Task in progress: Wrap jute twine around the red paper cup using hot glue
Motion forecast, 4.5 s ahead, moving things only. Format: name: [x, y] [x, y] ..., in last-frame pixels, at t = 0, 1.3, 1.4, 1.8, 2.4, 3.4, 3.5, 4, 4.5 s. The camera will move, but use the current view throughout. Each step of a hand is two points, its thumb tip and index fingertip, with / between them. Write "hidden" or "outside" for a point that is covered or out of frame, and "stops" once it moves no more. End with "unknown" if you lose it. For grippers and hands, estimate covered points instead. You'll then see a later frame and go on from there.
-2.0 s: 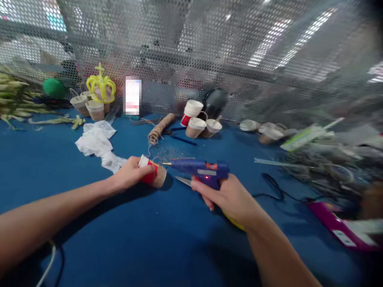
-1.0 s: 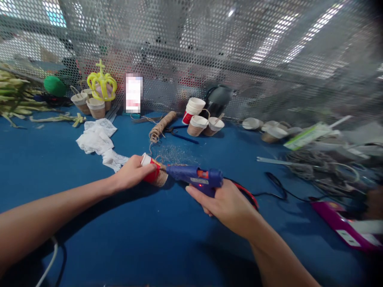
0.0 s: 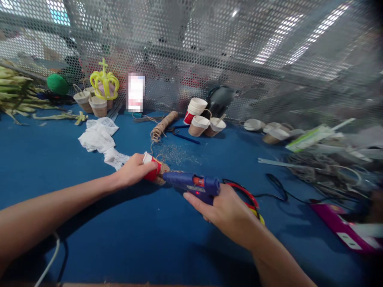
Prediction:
blue hot glue gun: [193, 184] [196, 181] [196, 180] [196, 178] [196, 177] [194, 185] [195, 182] [195, 176] [193, 185]
right hand: [187, 192]/[196, 199] [189, 189]/[196, 197] [189, 189]/[198, 197] [190, 186]/[193, 191] [189, 188]/[195, 196] [188, 192]/[193, 199] [188, 191]/[195, 199] [188, 185]/[193, 192] [187, 192]/[193, 198]

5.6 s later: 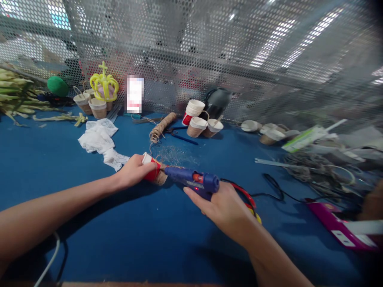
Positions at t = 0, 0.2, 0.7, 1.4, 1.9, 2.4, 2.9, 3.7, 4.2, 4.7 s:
red paper cup partly wrapped in twine: [154, 170] [155, 171] [155, 171] [151, 163] [153, 165] [159, 169] [157, 170] [155, 171] [160, 177] [159, 180]
blue hot glue gun: [193, 179] [194, 178] [194, 175] [212, 149] [192, 147] [200, 150] stops
jute twine strand: [150, 148] [150, 148] [150, 148] [150, 148] [150, 148] [152, 148] [159, 155] [161, 156] [169, 155] [175, 161]
left hand: [159, 165]/[155, 172] [156, 167]/[153, 174] [156, 167]/[156, 173] [152, 158]/[149, 164] [154, 159]/[151, 167] [159, 173]/[151, 181] [159, 177]/[153, 185] [160, 184]/[162, 183] [162, 172]/[153, 182] [163, 171]/[159, 177]
right hand: [187, 188]/[197, 198] [189, 187]/[198, 198] [187, 183]/[197, 194] [205, 155]/[206, 161] [193, 146]/[195, 149] [166, 148]/[153, 158] [165, 154]/[161, 161] [169, 151]/[160, 161] [171, 152]/[173, 157] [178, 149]/[178, 150]

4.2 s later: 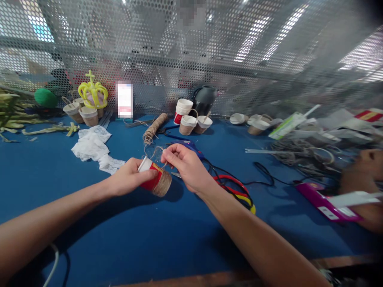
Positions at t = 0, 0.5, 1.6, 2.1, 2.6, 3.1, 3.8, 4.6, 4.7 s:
red paper cup partly wrapped in twine: [155, 177] [154, 180] [157, 179] [157, 179] [157, 178] [153, 173] [148, 161] stops
left hand: [157, 172]/[149, 183] [157, 170]/[154, 177] [159, 173]/[153, 181] [158, 175]/[156, 182] [159, 174]/[154, 183] [155, 160]/[157, 166] [148, 153]/[155, 154] stops
right hand: [163, 152]/[165, 156] [168, 148]/[168, 149] [162, 155]/[163, 156] [159, 158]/[160, 160] [159, 158]/[160, 161] [162, 154]/[161, 158] [160, 162]/[160, 152] stops

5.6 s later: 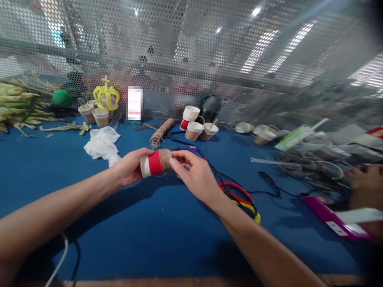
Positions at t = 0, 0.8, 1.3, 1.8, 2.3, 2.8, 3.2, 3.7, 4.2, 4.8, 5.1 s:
red paper cup partly wrapped in twine: [156, 163] [159, 164] [161, 168] [160, 170] [163, 177] [162, 191] [161, 197] [161, 195] [161, 197] [158, 176] [156, 171]
jute twine strand: [168, 160] [170, 168] [172, 170] [170, 174] [173, 171] [169, 180] [169, 184] [169, 175] [169, 174] [156, 153] [156, 153]
left hand: [154, 154]/[162, 156] [162, 166]/[165, 163] [168, 171]/[169, 172] [165, 170]/[165, 172] [165, 178]/[165, 179] [164, 192]/[163, 193] [159, 196]/[160, 197] [160, 195]/[160, 197] [169, 193]/[163, 197] [164, 169]/[155, 177] [159, 164]/[154, 172]
right hand: [171, 161]/[169, 158] [170, 180]/[173, 181] [172, 178]/[177, 183] [169, 181]/[175, 186] [177, 171]/[175, 171] [172, 184]/[173, 188] [171, 190]/[176, 192] [172, 185]/[175, 189] [174, 180]/[170, 181] [189, 156]/[191, 153] [193, 153]/[194, 151]

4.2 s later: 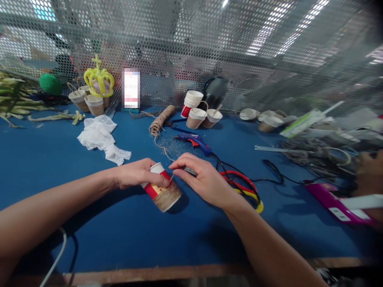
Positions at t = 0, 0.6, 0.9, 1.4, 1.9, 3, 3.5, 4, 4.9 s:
red paper cup partly wrapped in twine: [162, 188] [158, 166] [156, 161] stops
blue hot glue gun: [196, 141] [196, 141] [194, 139] [201, 135] [194, 156] [191, 163] [193, 161] [195, 160] [197, 156]
jute twine strand: [170, 164] [155, 141] stops
left hand: [170, 184]/[164, 188] [165, 159]/[155, 168] [159, 154]/[154, 162] [157, 153]/[155, 163] [158, 153]/[158, 161] [157, 152]/[160, 160] [159, 154]/[157, 164] stops
right hand: [176, 170]/[171, 171] [192, 144]/[194, 141] [196, 141]/[196, 139] [196, 153]/[197, 154] [188, 172]/[195, 177] [189, 175]/[193, 180] [191, 173]/[195, 178] [192, 175]/[202, 181] [191, 169]/[201, 180]

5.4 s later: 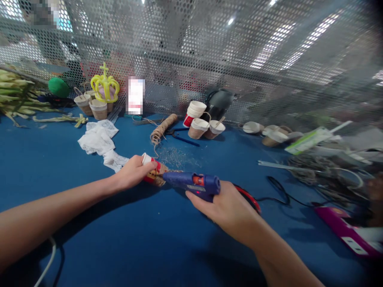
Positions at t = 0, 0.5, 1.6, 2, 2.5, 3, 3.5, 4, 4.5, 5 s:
red paper cup partly wrapped in twine: [154, 171] [155, 171] [154, 171] [154, 170] [157, 170] [159, 172] [160, 174] [165, 183] [164, 184] [162, 176]
blue hot glue gun: [193, 183] [197, 173] [194, 182] [195, 180] [202, 172] [205, 163] [197, 149] [204, 155] stops
jute twine strand: [155, 150] [155, 150] [155, 150] [155, 150] [155, 150] [155, 150] [155, 150] [159, 153] [162, 160] [165, 161]
left hand: [156, 164]/[154, 174] [158, 167]/[154, 177] [156, 164]/[155, 173] [157, 164]/[157, 173] [158, 169]/[156, 180] [160, 174]/[153, 184] [161, 178]/[152, 188] [165, 195]/[158, 203] [164, 197]/[158, 205] [165, 185]/[157, 194]
right hand: [189, 192]/[202, 202] [190, 183]/[202, 198] [188, 192]/[204, 203] [189, 190]/[204, 202] [193, 182]/[210, 201] [194, 175]/[203, 185] [195, 145]/[201, 159] [167, 154]/[160, 174] [167, 171]/[167, 170] [169, 166]/[174, 169]

